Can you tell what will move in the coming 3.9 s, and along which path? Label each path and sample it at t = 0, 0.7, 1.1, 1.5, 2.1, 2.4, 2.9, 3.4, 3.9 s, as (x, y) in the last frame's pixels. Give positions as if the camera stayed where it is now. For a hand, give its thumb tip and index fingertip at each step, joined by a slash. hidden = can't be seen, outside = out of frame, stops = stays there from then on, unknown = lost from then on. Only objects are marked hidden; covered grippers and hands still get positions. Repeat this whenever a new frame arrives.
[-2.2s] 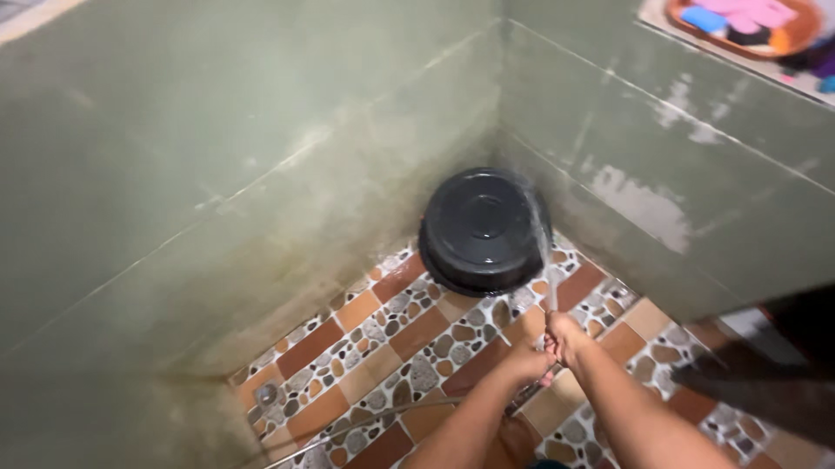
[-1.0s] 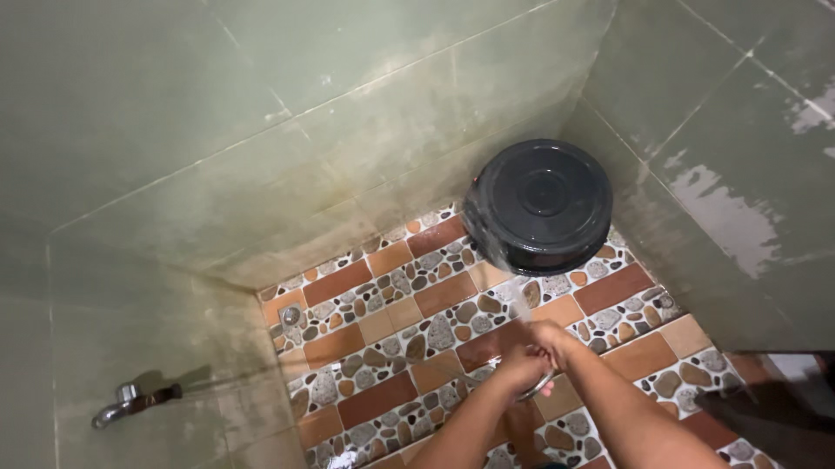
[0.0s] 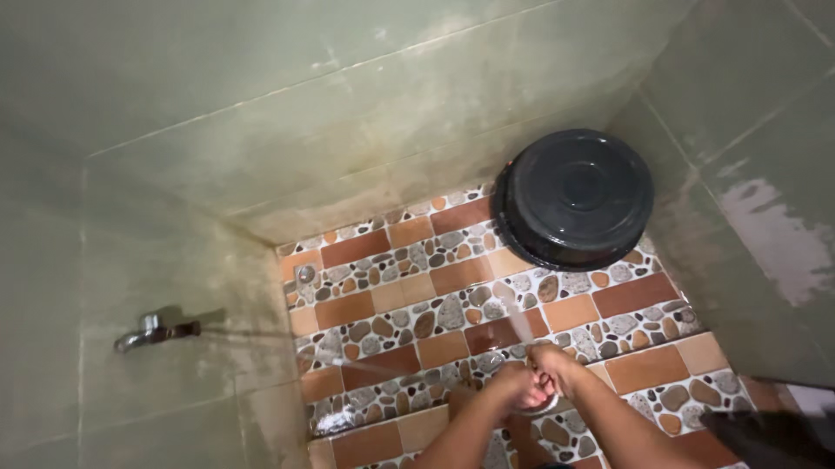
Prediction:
handheld water sprayer with metal hose: (540, 375) (486, 292) (432, 278) (473, 230) (600, 236) (651, 268) (777, 417) outside outside
left hand: (544, 381)/(546, 386) (438, 276)/(431, 279) (386, 310)/(382, 314) (382, 328)/(382, 329) (472, 240)/(475, 246) (533, 251)/(529, 260) (603, 328)/(601, 328) (610, 419)/(602, 420) (544, 421)/(539, 423)
right hand: (528, 350)/(528, 367) (470, 287)/(488, 285) (418, 267)/(435, 270) (456, 224)/(467, 226) (602, 203)/(594, 233) (664, 234)/(645, 266) (829, 394)/(781, 406) outside outside

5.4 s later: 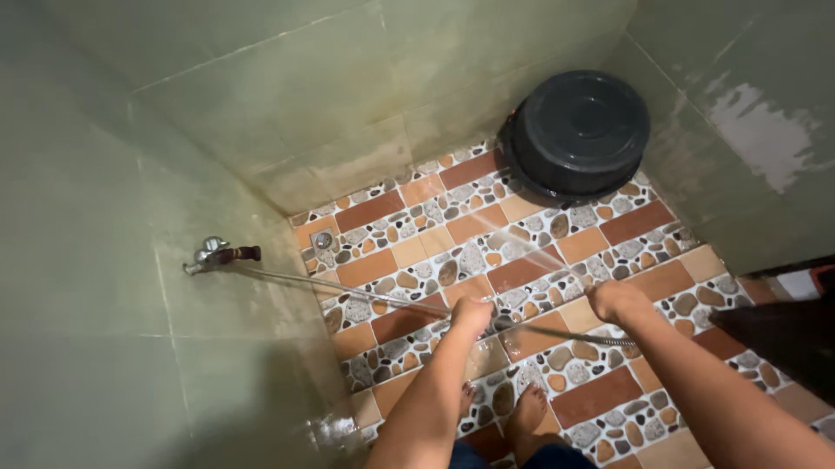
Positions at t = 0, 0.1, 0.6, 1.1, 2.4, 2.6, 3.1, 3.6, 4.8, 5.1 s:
handheld water sprayer with metal hose: (600, 302) (610, 306) (651, 320) (627, 245) (454, 79) (451, 65) (437, 65) (409, 61) (343, 145) (362, 166)
left hand: (488, 305)/(490, 314) (498, 305)/(499, 315) (531, 296)/(530, 302) (525, 248)/(521, 258) (381, 144)/(382, 153) (375, 135)/(378, 144) (367, 133)/(369, 142) (341, 138)/(345, 149) (384, 199)/(388, 206) (400, 210)/(405, 216)
right hand: (594, 290)/(599, 298) (604, 296)/(609, 304) (651, 315)/(653, 314) (623, 242)/(625, 247) (444, 76)/(450, 76) (440, 62)/(444, 63) (424, 65)/(428, 65) (398, 71)/(402, 62) (343, 144)/(341, 148) (365, 177)/(367, 173)

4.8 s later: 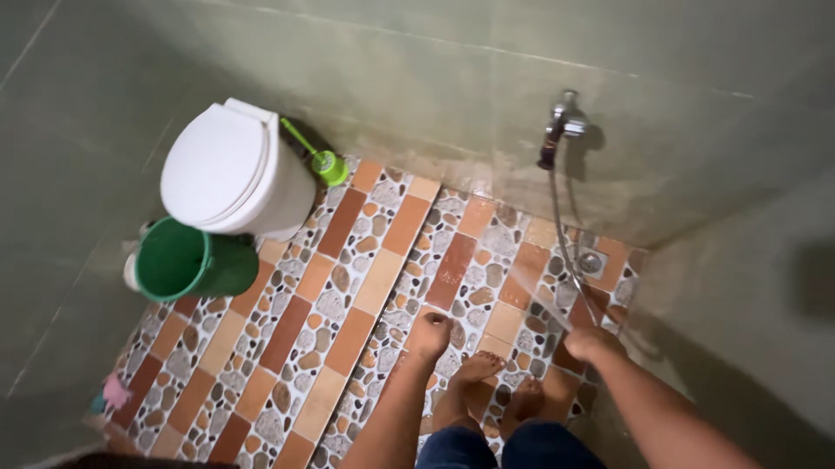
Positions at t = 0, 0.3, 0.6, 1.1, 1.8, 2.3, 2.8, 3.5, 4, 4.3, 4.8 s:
handheld water sprayer with metal hose: (579, 341) (535, 339) (510, 330) (511, 320) (590, 337) (663, 382) (528, 341) (420, 247) (406, 217) (380, 218) (344, 247)
left hand: (450, 320)/(446, 319) (431, 324)/(428, 327) (425, 321)/(424, 323) (421, 319)/(419, 321) (474, 313)/(469, 314) (506, 322)/(501, 323) (476, 298)/(466, 295) (388, 234)/(382, 239) (343, 249)/(345, 255) (327, 260)/(333, 263) (318, 290)/(321, 289)
right hand: (577, 341)/(582, 338) (520, 332)/(525, 338) (492, 316)/(502, 320) (487, 304)/(497, 307) (576, 319)/(585, 323) (649, 359)/(660, 365) (508, 319)/(510, 326) (404, 240)/(408, 241) (389, 211)/(386, 214) (363, 221)/(365, 225) (325, 253)/(337, 255)

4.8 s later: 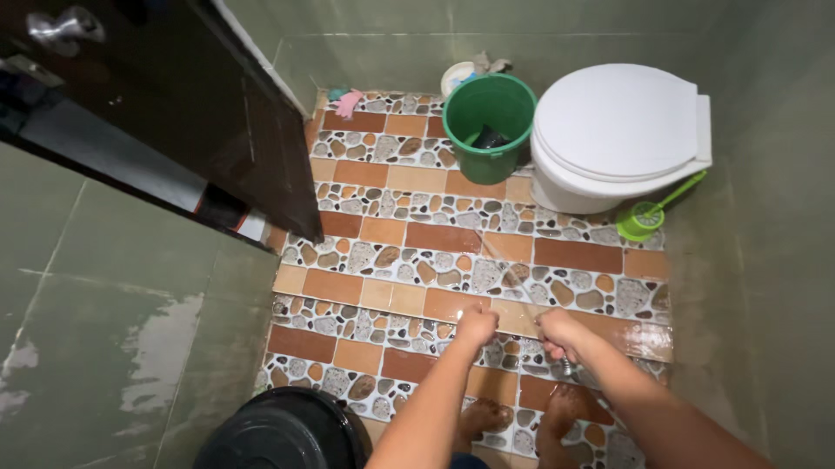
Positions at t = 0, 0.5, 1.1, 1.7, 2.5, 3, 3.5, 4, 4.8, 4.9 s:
handheld water sprayer with metal hose: (556, 344) (560, 341) (494, 218) (458, 215) (484, 187) (465, 185) (450, 152) (425, 139) (427, 154) (427, 159)
left hand: (495, 317)/(496, 319) (519, 292)/(516, 291) (483, 215)/(508, 224) (455, 204)/(448, 213) (427, 183)/(431, 186) (406, 184)/(411, 186) (364, 172)/(370, 173) (336, 138)/(341, 141) (341, 153)/(346, 157) (344, 157)/(352, 165)
right hand: (540, 321)/(544, 337) (544, 324)/(547, 331) (481, 205)/(482, 216) (452, 216)/(453, 223) (474, 191)/(484, 193) (457, 190)/(462, 191) (442, 160)/(453, 167) (415, 135)/(427, 139) (412, 159)/(429, 157) (413, 169)/(431, 163)

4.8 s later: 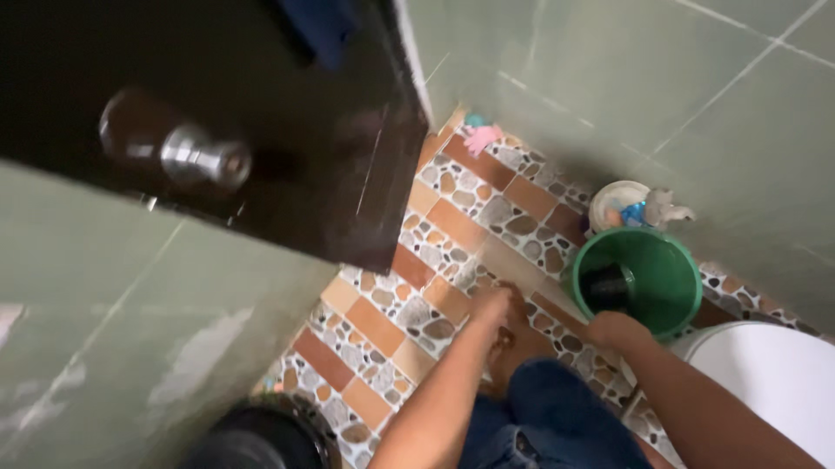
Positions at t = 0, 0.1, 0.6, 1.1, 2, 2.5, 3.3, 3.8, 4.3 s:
handheld water sprayer with metal hose: (600, 334) (595, 336) (587, 342) (601, 364) (579, 369) (475, 455) outside outside outside
left hand: (508, 291)/(509, 295) (509, 297)/(511, 308) (476, 330)/(479, 334) (515, 375)/(509, 376) (476, 391)/(475, 399) (442, 413)/(429, 408) (514, 467)/(489, 447) outside outside
right hand: (580, 332)/(597, 332) (574, 341)/(595, 338) (593, 375)/(593, 363) (581, 367)/(592, 373) (559, 374)/(569, 375) (461, 454)/(474, 453) outside outside outside

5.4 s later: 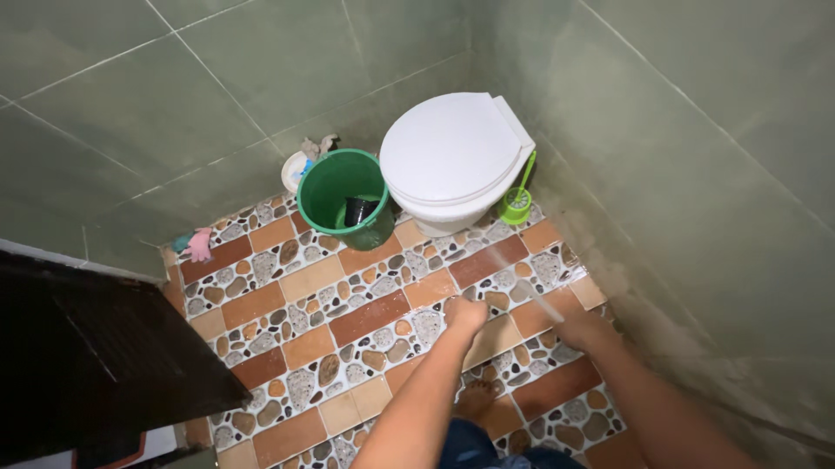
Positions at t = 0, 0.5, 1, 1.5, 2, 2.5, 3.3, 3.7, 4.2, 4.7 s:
handheld water sprayer with metal hose: (571, 331) (560, 331) (553, 316) (571, 288) (551, 282) (543, 277) (573, 278) (542, 286) (558, 320) (579, 356)
left hand: (479, 300)/(470, 298) (476, 309)/(465, 309) (481, 293)/(470, 296) (481, 256)/(471, 260) (469, 264)/(463, 267) (451, 266)/(444, 274) (467, 252)/(463, 256) (421, 287)/(413, 291) (482, 290)/(475, 292) (533, 311)/(519, 307)
right hand: (552, 327)/(561, 321) (549, 327)/(554, 331) (545, 307)/(551, 307) (563, 278)/(571, 281) (541, 278)/(551, 278) (531, 273)/(543, 271) (561, 279)/(572, 272) (535, 282)/(544, 278) (546, 307)/(556, 313) (554, 337)/(556, 346)

